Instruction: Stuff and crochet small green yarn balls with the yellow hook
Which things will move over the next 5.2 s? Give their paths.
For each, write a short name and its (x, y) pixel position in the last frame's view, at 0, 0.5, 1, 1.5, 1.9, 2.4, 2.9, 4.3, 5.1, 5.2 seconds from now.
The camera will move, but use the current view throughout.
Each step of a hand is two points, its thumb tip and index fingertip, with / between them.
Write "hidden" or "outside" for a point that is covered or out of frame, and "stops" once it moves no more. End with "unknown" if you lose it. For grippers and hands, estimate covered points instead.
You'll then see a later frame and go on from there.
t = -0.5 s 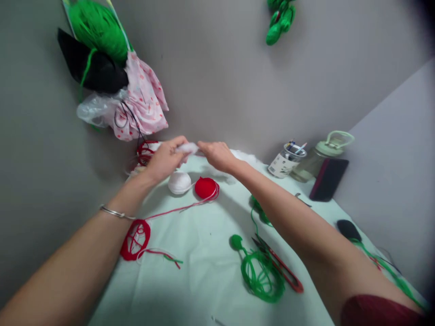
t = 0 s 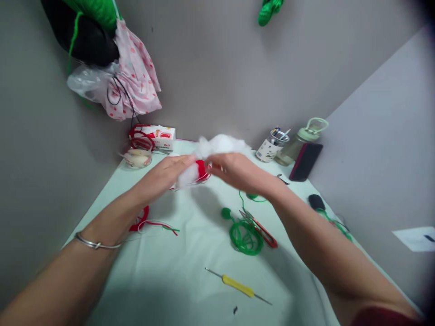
small green crocheted ball: (226, 214) (231, 215) (222, 215) (224, 225) (229, 211) (227, 209) (221, 212) stops
small tuft of white stuffing: (194, 167) (211, 215) (211, 216) (209, 219) (218, 215) (220, 220) (216, 222) (220, 229) (217, 234) (218, 233)
right hand: (210, 171)/(206, 168) (235, 206)/(225, 209) (243, 211)/(245, 224) (225, 216)/(236, 232) (231, 209)/(234, 222) (227, 220)/(225, 226) (221, 223)/(224, 235) (221, 230)/(231, 239) (222, 230)/(229, 241) (225, 223)/(233, 237)

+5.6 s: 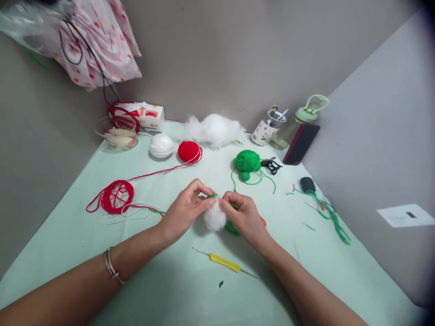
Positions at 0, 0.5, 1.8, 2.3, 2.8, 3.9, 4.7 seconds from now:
small green crocheted ball: (211, 197) (208, 197) (209, 203) (210, 199) (212, 196) (208, 199) (207, 204)
small tuft of white stuffing: (214, 216) (210, 215) (205, 222) (214, 215) (212, 209) (212, 213) (202, 219)
left hand: (218, 199)/(208, 198) (214, 200)/(207, 197) (214, 203)/(205, 200) (216, 202)/(207, 200) (214, 199)/(205, 199) (213, 200)/(205, 198) (210, 203)/(202, 200)
right hand: (218, 201)/(228, 215) (214, 207)/(225, 217) (215, 217)/(220, 223) (215, 202)/(222, 215) (217, 205)/(222, 213) (214, 198)/(222, 212) (208, 213)/(214, 226)

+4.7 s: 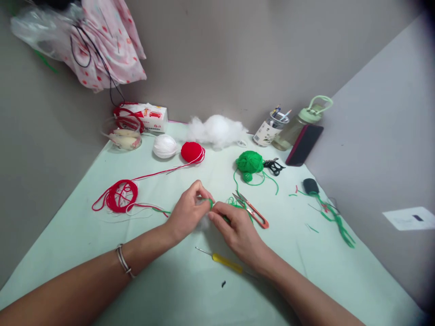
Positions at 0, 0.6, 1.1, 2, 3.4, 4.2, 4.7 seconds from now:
small green crocheted ball: (209, 204) (210, 199) (213, 197) (212, 197) (215, 194) (181, 175) (200, 187)
small tuft of white stuffing: (205, 219) (213, 214) (216, 211) (215, 211) (217, 205) (208, 199) (203, 196)
yellow crochet hook: (227, 264) (227, 264) (227, 264) (227, 264) (227, 264) (227, 264) (233, 249)
left hand: (212, 203)/(205, 200) (216, 203)/(207, 199) (216, 200)/(209, 199) (218, 201)/(207, 197) (221, 199)/(224, 192) (189, 170)/(185, 170) (206, 190)/(208, 184)
right hand: (211, 213)/(216, 226) (216, 206)/(222, 220) (217, 202)/(226, 215) (217, 203)/(222, 214) (215, 202)/(226, 218) (217, 223)/(219, 220) (219, 235)/(215, 237)

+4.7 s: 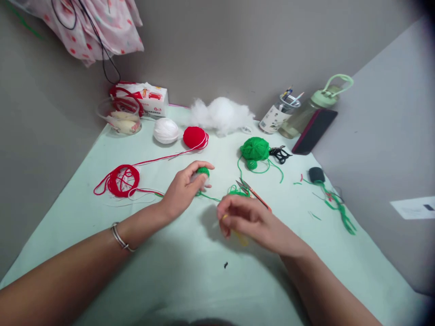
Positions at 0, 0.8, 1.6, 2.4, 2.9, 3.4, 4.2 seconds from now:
small green crocheted ball: (203, 173) (212, 180) (213, 186) (218, 180) (215, 180) (222, 186) (219, 186)
small tuft of white stuffing: (207, 182) (210, 189) (215, 196) (213, 192) (209, 193) (218, 200) (217, 201)
yellow crochet hook: (238, 234) (238, 213) (232, 214) (215, 240) stops
left hand: (210, 176)/(212, 170) (215, 186)/(221, 175) (212, 189)/(220, 188) (215, 177)/(221, 173) (217, 179)/(218, 175) (226, 188)/(225, 184) (220, 186)/(221, 184)
right hand: (223, 220)/(219, 222) (221, 196)/(216, 200) (219, 199)/(214, 206) (212, 202)/(214, 195) (241, 183)/(244, 196) (223, 192)/(228, 208) (221, 193)/(228, 207)

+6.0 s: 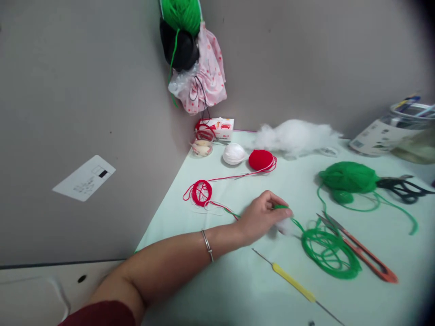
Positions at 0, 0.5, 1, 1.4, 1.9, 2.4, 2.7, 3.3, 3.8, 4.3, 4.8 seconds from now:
small green crocheted ball: (281, 209) (279, 208) (284, 198) (292, 206) (297, 212) (305, 209) (300, 206) (290, 207) (297, 210) (293, 207) (297, 211)
small tuft of white stuffing: (283, 225) (282, 224) (285, 215) (291, 221) (294, 220) (298, 219) (300, 221) (289, 224) (294, 228) (293, 220) (295, 228)
left hand: (306, 213)/(284, 206) (307, 214)/(284, 206) (298, 198)/(284, 197) (307, 211)/(293, 204) (305, 220)/(302, 210) (300, 199)/(302, 205) (308, 209)/(304, 204) (288, 210)/(295, 204) (302, 214)/(304, 209) (293, 207)/(298, 212) (299, 213)/(301, 210)

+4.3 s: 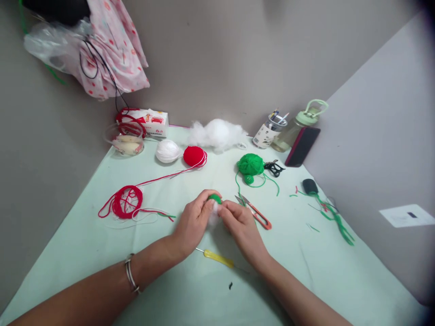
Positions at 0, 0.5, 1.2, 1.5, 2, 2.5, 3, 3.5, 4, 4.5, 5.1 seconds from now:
small tuft of white stuffing: (215, 210) (217, 216) (219, 212) (218, 211) (211, 212) (217, 217) (219, 220) (215, 216) (216, 217) (221, 208) (218, 210)
left hand: (215, 199)/(219, 201) (218, 203)/(221, 199) (223, 203)/(227, 197) (222, 204)/(224, 199) (217, 198)/(218, 200) (217, 204)/(215, 201) (221, 206)/(217, 204) (217, 202)/(211, 202) (221, 205)/(215, 201) (221, 203)/(215, 205) (218, 203)/(212, 201)
right hand: (216, 206)/(226, 222) (220, 208)/(227, 224) (218, 205)/(229, 221) (221, 210)/(225, 224) (223, 212)/(227, 226) (220, 204)/(223, 211) (223, 206)/(233, 221) (218, 210)/(222, 222) (219, 214)/(227, 225) (219, 207)/(221, 225) (218, 208)/(219, 226)

